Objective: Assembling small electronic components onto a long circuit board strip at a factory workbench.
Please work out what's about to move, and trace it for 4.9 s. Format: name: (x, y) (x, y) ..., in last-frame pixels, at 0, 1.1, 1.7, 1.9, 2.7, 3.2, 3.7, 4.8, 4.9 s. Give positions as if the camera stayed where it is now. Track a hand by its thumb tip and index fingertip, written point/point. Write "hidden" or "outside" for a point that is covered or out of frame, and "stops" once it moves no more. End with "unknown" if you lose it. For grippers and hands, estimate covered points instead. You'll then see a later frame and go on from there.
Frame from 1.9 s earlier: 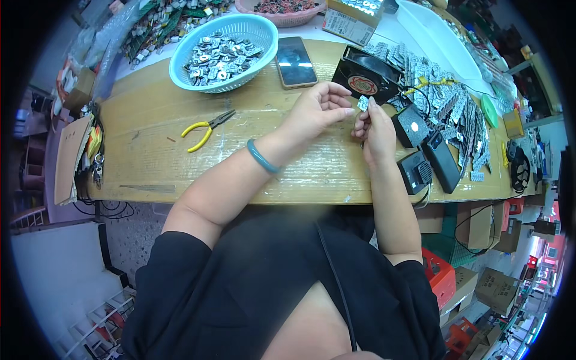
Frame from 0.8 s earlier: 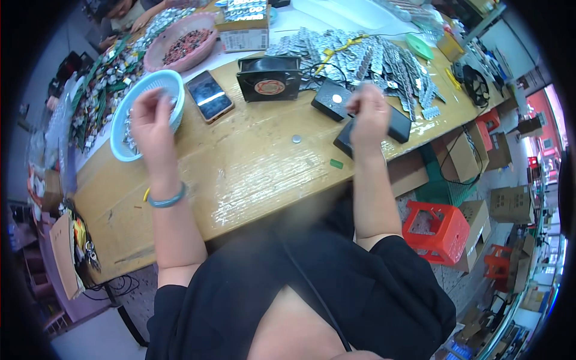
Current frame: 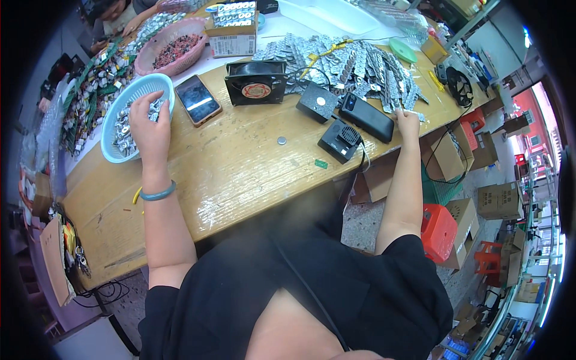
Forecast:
silver coin cell battery: hidden (290, 116) (270, 99) (252, 97) (254, 94) (258, 95) (258, 115) (261, 105) (261, 105)
long circuit board strip: (416, 116) (278, 136) (243, 117) (242, 119) (216, 97) (225, 103) (243, 131) (242, 119) (242, 119)
left hand: (165, 102)/(161, 94) (273, 137)/(280, 116) (245, 119)/(254, 119) (240, 123)/(243, 115) (203, 100)/(207, 94) (208, 102)/(210, 97) (246, 132)/(246, 129) (247, 122)/(244, 118) (246, 121)/(243, 117)
right hand: (394, 109)/(395, 118) (296, 114)/(284, 116) (272, 99)/(264, 104) (254, 99)/(249, 105) (257, 94)/(249, 103) (258, 97)/(254, 106) (257, 117)/(261, 128) (261, 107)/(259, 118) (262, 105)/(259, 116)

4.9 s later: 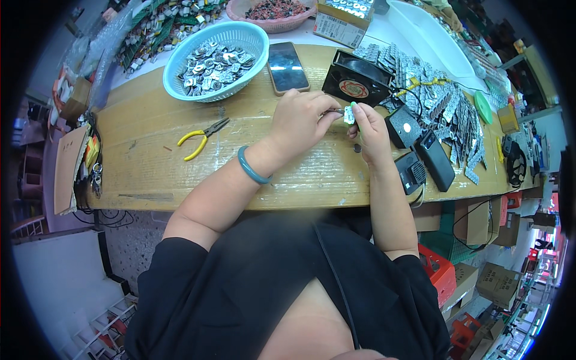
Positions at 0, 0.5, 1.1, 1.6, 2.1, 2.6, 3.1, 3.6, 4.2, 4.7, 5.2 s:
silver coin cell battery: (354, 105) (351, 105) (356, 107) (348, 113) (343, 117) (345, 110) (354, 104) (352, 106) (350, 108) (367, 105) (345, 115)
long circuit board strip: (333, 112) (331, 109) (325, 121) (324, 107) (324, 119) (323, 117) (329, 113) (332, 113) (323, 115) (228, 56) (325, 113)
left hand: (337, 116)/(335, 111) (335, 113)/(333, 109) (330, 129)/(328, 123) (334, 113)/(332, 108) (334, 124)/(333, 122) (327, 122)/(330, 116) (341, 120)/(339, 113) (334, 116)/(334, 109) (331, 120)/(329, 114) (243, 56)/(240, 50) (333, 119)/(333, 114)
right hand: (354, 106)/(347, 115) (351, 107)/(345, 116) (357, 108)/(352, 122) (354, 111)/(346, 121) (346, 116)/(344, 125) (345, 113)/(341, 124) (357, 106)/(345, 112) (353, 108)/(344, 117) (351, 111)/(350, 125) (373, 102)/(361, 110) (349, 116)/(345, 127)

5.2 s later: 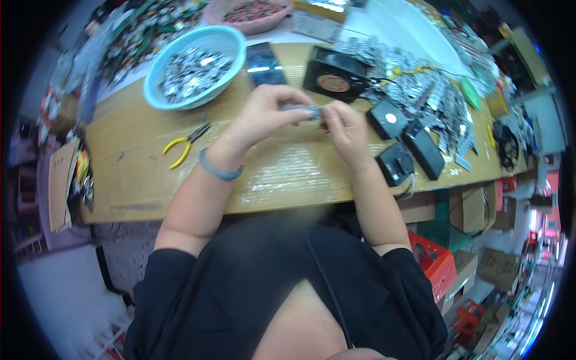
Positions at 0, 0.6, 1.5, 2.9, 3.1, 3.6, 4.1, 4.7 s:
silver coin cell battery: (322, 110) hidden hidden (333, 98) (334, 98) hidden hidden (347, 95)
long circuit board strip: (301, 111) (295, 113) (299, 106) (307, 104) (311, 107) (314, 117) (317, 132) (199, 67)
left hand: (309, 115)/(309, 110) (302, 117)/(303, 112) (309, 111)/(308, 104) (311, 108)/(309, 102) (313, 113)/(311, 105) (316, 124)/(317, 116) (321, 141)/(323, 135) (210, 64)/(207, 60)
right hand: (326, 111)/(323, 122) (311, 114)/(311, 120) (327, 98)/(315, 104) (334, 101)/(325, 109) (333, 101)/(325, 110) (328, 108)/(326, 122) (330, 108)/(332, 124) (356, 94)/(345, 99)

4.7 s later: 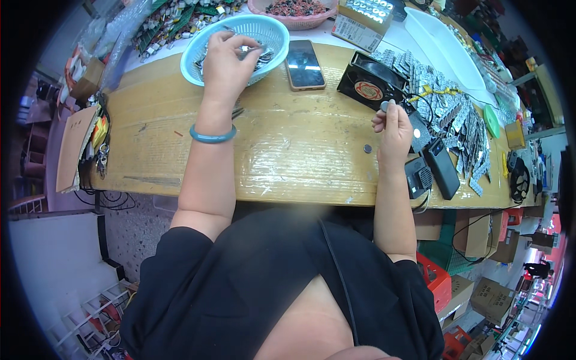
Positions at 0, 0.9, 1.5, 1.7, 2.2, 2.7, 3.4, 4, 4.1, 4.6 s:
silver coin cell battery: (385, 106) (359, 114) (377, 106) (374, 107) (372, 107) (367, 108) (403, 110) (373, 111) (371, 111) (368, 112)
long circuit board strip: (249, 49) (344, 112) (355, 112) (355, 112) (354, 106) (341, 97) (303, 63) (345, 98) (351, 107) (353, 109)
small square circuit board: hidden hidden (372, 112) (368, 113) (367, 113) (361, 115) hidden hidden hidden hidden
left hand: (261, 49)/(258, 44) (353, 117)/(353, 111) (355, 110)/(357, 106) (358, 113)/(359, 108) (356, 110)/(356, 106) (345, 99)/(352, 96) (316, 64)/(312, 66) (339, 98)/(343, 84) (349, 111)/(355, 99) (353, 114)/(358, 104)
right hand: (394, 106)/(382, 109) (361, 115)/(355, 123) (380, 108)/(368, 115) (377, 108)/(366, 115) (374, 110)/(361, 112) (367, 111)/(360, 122) (404, 110)/(393, 117) (378, 111)/(367, 115) (376, 112)/(365, 116) (370, 113)/(361, 119)

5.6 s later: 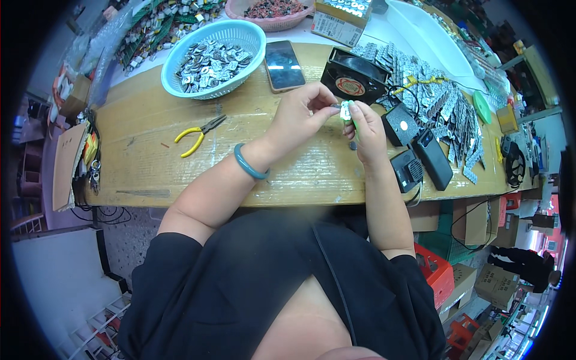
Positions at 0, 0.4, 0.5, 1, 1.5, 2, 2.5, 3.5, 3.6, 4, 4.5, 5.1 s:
silver coin cell battery: (351, 103) (351, 103) (351, 103) (351, 103) (365, 99) (379, 96) (357, 105) (349, 102) stops
small square circuit board: (346, 111) (346, 110) (346, 110) (345, 110) (333, 113) (254, 52) hidden hidden hidden hidden hidden hidden
left hand: (335, 112)/(334, 105) (335, 108)/(332, 103) (336, 111)/(333, 105) (326, 103)/(330, 100) (329, 115)/(328, 115) (254, 56)/(257, 53) (280, 70)/(286, 58) (338, 110)/(345, 102) (338, 108)/(346, 101) (335, 106)/(342, 100) (335, 102)/(341, 95) (340, 107)/(340, 99)
right hand: (352, 104)/(343, 112) (353, 105)/(342, 111) (353, 105)/(342, 110) (352, 105)/(346, 118) (342, 112)/(335, 122) (386, 99)/(371, 103) (363, 103)/(351, 107) (350, 105)/(338, 112) stops

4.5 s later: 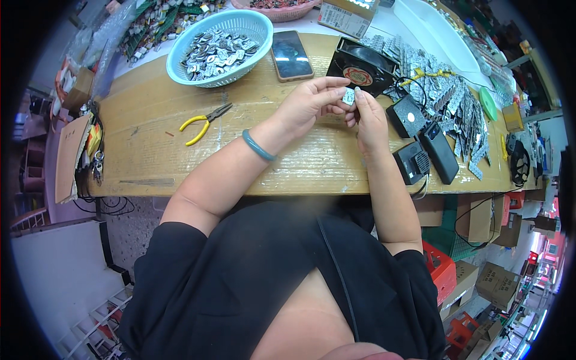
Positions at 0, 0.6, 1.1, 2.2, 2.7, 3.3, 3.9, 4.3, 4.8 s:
silver coin cell battery: (357, 90) (358, 91) (473, 131) hidden hidden hidden (358, 90) (358, 91) (350, 95)
long circuit board strip: (348, 96) (351, 96) (238, 30) hidden hidden hidden hidden hidden hidden
long circuit board strip: (476, 170) (476, 170) (476, 170) (479, 157) (473, 182) (362, 78) (339, 92) (322, 93) (321, 77)
left hand: (342, 93)/(348, 86) (348, 98)/(347, 89) (241, 36)/(238, 23) (273, 44)/(273, 37) (287, 49)/(287, 44) (346, 86)/(361, 83) (335, 89)/(341, 90) (322, 76)/(327, 68) (313, 65)/(307, 52)
right hand: (358, 92)/(347, 101) (359, 93)/(347, 99) (475, 135)/(462, 134) (472, 165)/(472, 168) (475, 183)/(473, 182) (388, 102)/(383, 95) (363, 91)/(353, 93) (360, 94)/(351, 98) (353, 96)/(343, 95)

